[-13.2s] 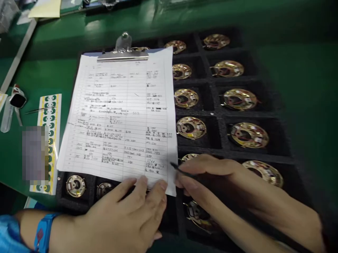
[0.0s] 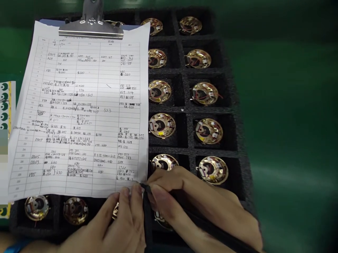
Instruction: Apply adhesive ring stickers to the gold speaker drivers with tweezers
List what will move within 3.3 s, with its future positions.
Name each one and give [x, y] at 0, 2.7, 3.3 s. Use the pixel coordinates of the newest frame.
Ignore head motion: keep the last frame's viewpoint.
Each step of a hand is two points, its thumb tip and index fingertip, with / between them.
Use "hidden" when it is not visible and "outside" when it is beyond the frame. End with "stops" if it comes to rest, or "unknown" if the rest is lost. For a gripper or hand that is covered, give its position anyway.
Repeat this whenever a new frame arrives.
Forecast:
black pen: [206, 225] [214, 219] [230, 227]
left hand: [142, 235]/[142, 200] [139, 227]/[136, 196] [140, 233]/[138, 198]
right hand: [152, 181]/[154, 202] [150, 177]/[162, 202] [151, 175]/[160, 201]

